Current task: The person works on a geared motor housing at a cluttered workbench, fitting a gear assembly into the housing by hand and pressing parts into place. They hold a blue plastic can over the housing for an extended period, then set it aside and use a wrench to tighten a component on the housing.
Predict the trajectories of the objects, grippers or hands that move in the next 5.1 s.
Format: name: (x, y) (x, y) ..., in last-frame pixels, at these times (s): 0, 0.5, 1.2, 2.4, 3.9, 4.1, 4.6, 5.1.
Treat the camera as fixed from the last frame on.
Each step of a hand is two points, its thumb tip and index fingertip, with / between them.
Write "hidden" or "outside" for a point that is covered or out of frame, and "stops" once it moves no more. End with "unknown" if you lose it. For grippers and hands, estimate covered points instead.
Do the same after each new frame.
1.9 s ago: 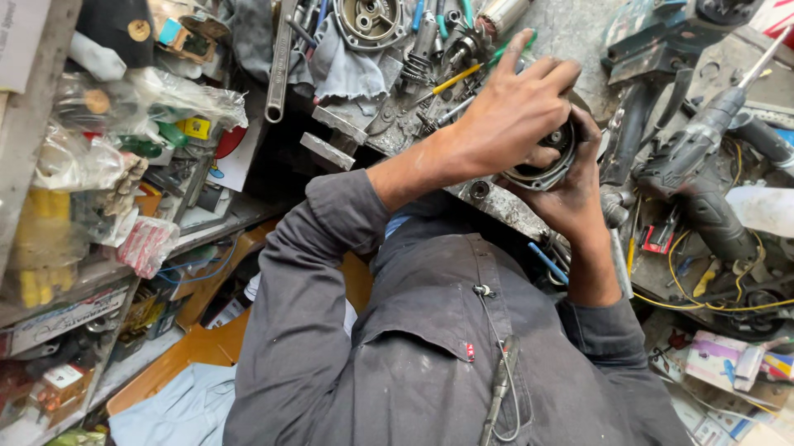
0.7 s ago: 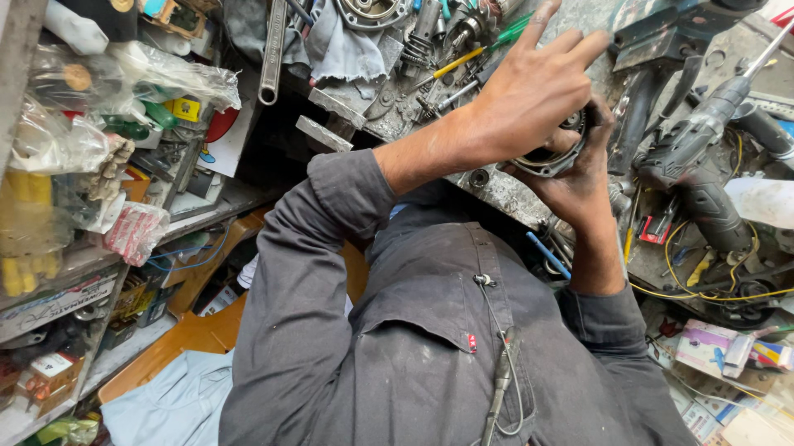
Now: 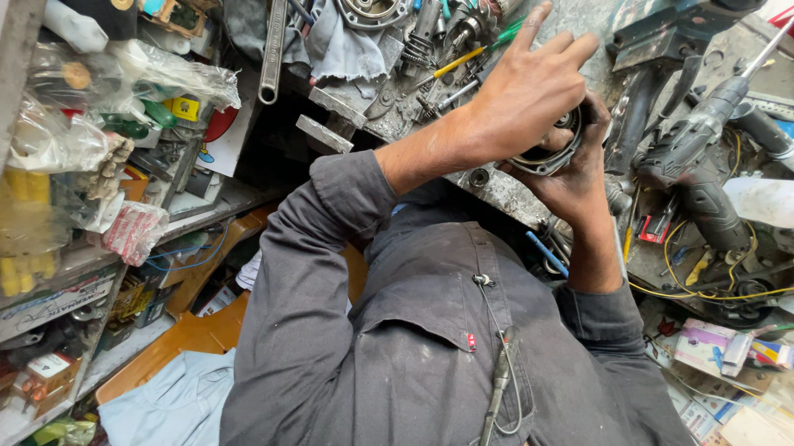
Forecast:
round metal gear housing with side handle: (547, 136) (487, 157) (356, 269) (410, 252) (439, 253) (439, 271) (431, 303) (441, 307)
left hand: (558, 133)/(553, 96) (487, 197)/(485, 109) (364, 308)/(354, 232) (419, 293)/(417, 213) (446, 296)/(449, 214) (443, 313)/(447, 235) (437, 344)/(440, 270) (451, 346)/(454, 273)
right hand: (499, 166)/(581, 94) (462, 195)/(526, 134) (377, 289)/(369, 242) (421, 272)/(431, 251) (462, 266)/(463, 255) (459, 290)/(461, 275) (454, 326)/(454, 312) (467, 332)/(461, 312)

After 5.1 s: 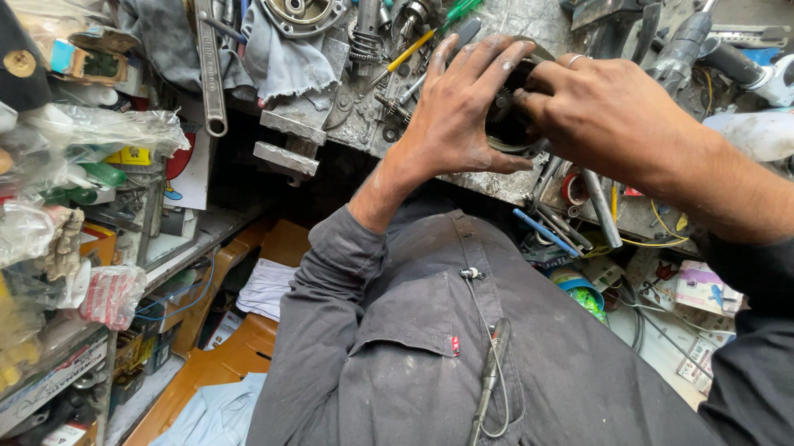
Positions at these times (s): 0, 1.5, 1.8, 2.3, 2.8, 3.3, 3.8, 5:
round metal gear housing with side handle: (509, 109) (599, 107) (610, 81) (620, 42) outside outside outside outside
left hand: (525, 165)/(526, 42) (603, 161)/(614, 37) (615, 138)/(622, 8) (623, 103)/outside (629, 52)/outside (587, 24)/outside (589, 50)/outside (573, 48)/outside
right hand: (548, 129)/(537, 106) (632, 116)/(625, 85) (651, 78)/(639, 60) (636, 58)/(638, 10) (619, 47)/outside (592, 36)/outside (606, 37)/outside (706, 37)/(636, 35)

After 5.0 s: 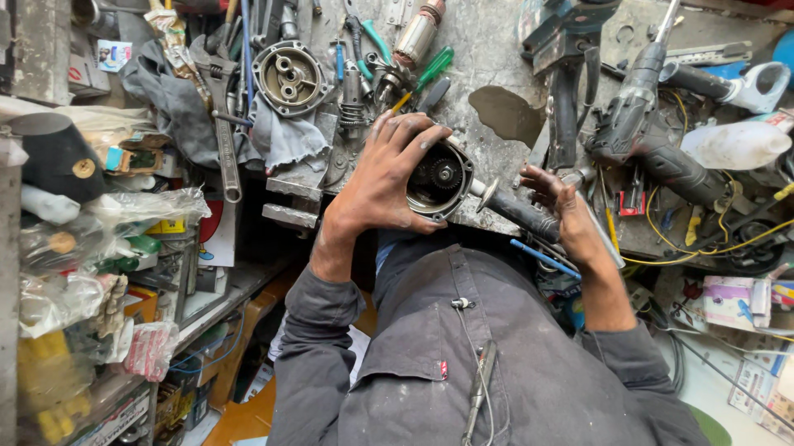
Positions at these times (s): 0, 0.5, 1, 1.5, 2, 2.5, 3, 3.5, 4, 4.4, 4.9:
round metal gear housing with side handle: (434, 177) (414, 173) (449, 176) (456, 161) (458, 146) (482, 135) (466, 104) (455, 100) (455, 94) (464, 80) (460, 69)
flat metal blade: (541, 145) (541, 145) (541, 145) (567, 134) (613, 159) (571, 28) (304, 20) (172, 3) outside outside outside
left hand: (438, 226)/(446, 130) (414, 221)/(425, 127) (451, 226)/(464, 125) (459, 213)/(469, 109) (463, 199)/(470, 90) (484, 189)/(484, 77) (472, 157)/(462, 45) (463, 152)/(449, 46) (459, 151)/(454, 42) (465, 137)/(462, 23) (463, 125)/(460, 11)
right hand: (571, 190)/(530, 173) (512, 193)/(540, 180) (530, 184)/(559, 194) (555, 191)/(562, 197) (616, 217)/(610, 222) (626, 85)/(625, 84) (373, 12)/(369, 2) outside outside outside outside

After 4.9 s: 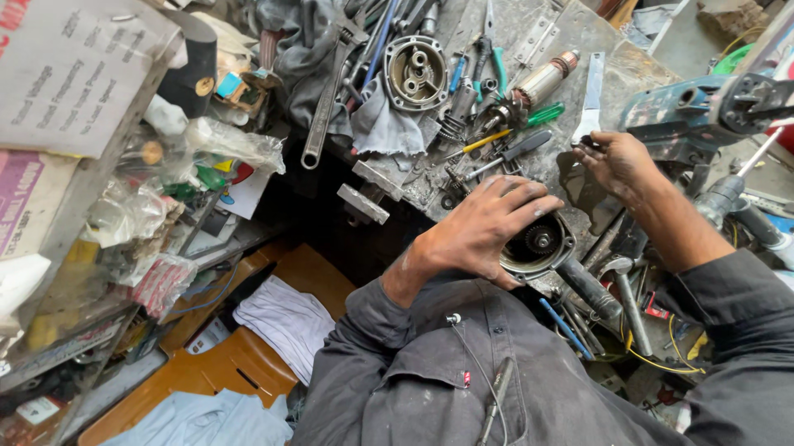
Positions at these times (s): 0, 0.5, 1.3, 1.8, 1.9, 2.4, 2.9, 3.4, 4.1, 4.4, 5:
round metal gear housing with side handle: (536, 243) (537, 233) (531, 221) (513, 233) (508, 231) (523, 237) (540, 243) (539, 251) (541, 258) (542, 261) (537, 270)
flat metal blade: (592, 99) (565, 127) stops
dark grey rag: (298, 57) (298, 57) (444, 85) (579, 111) (612, 118) (582, 223) (581, 238) (585, 229) (590, 227) (588, 219) (600, 215)
left hand: (516, 287)/(559, 200) (516, 282)/(562, 193) (518, 270)/(546, 174) (493, 276)/(531, 190) (491, 273)/(530, 188) (501, 277)/(555, 200) (513, 281)/(574, 207) (519, 287)/(573, 214) (515, 294)/(571, 221) (515, 298)/(575, 223) (514, 304)/(571, 234)
right hand: (586, 121)/(574, 121) (571, 110)/(578, 88) unknown

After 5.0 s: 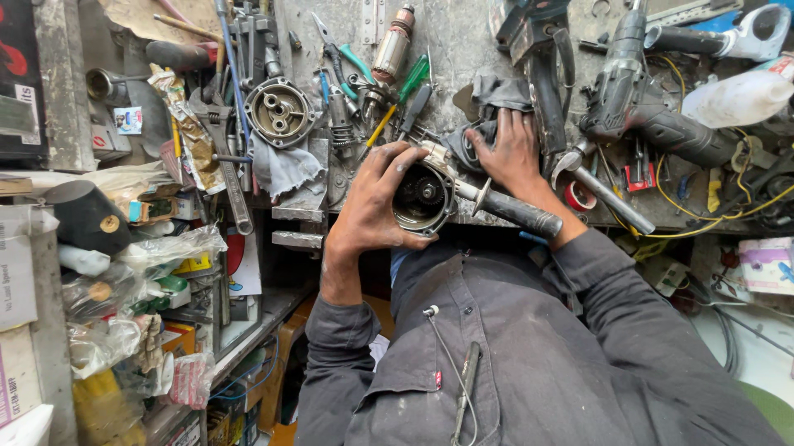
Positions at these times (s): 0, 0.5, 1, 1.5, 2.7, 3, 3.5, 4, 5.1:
dark grey rag: (496, 111) (489, 106) (501, 108) (489, 106) (505, 134) (494, 114) (504, 124) (491, 134) (504, 155)
right hand: (466, 131)/(501, 102) (446, 112)/(485, 60) (437, 144)/(453, 94) (448, 119)/(483, 77) (486, 152)/(529, 103) (468, 117)/(506, 71) (485, 142)/(523, 95) (470, 149)/(480, 98) (497, 161)/(531, 121)

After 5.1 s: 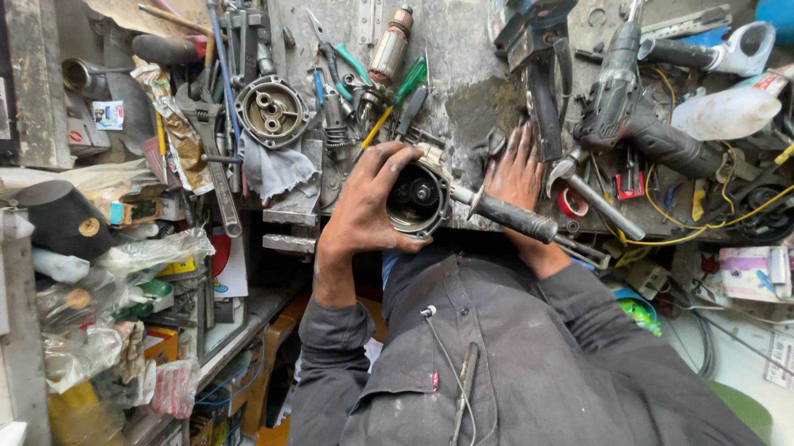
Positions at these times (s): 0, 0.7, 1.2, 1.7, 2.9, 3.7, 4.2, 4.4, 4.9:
round metal gear housing with side handle: (416, 198) (421, 201) (422, 202) (431, 203) (434, 209) (435, 200) (429, 200) (428, 204) (440, 207)
dark grey rag: (496, 151) (467, 112) (474, 128) (481, 137) (511, 129) (516, 188) (539, 270) (539, 320) (472, 300)
left hand: (419, 240)/(417, 149) (427, 245)/(423, 156) (428, 245)/(423, 157) (433, 249)/(432, 155) (442, 251)/(436, 163) (442, 245)/(438, 158) (437, 245)/(436, 157) (435, 245)/(440, 158) (443, 247)/(454, 162)
right hand: (489, 158)/(523, 119) (456, 139)/(449, 95) (467, 137)/(472, 106) (489, 148)/(490, 108) (502, 152)/(536, 110) (519, 200)/(516, 182) (548, 251)/(557, 228) (562, 307)/(562, 288) (499, 284)/(483, 270)

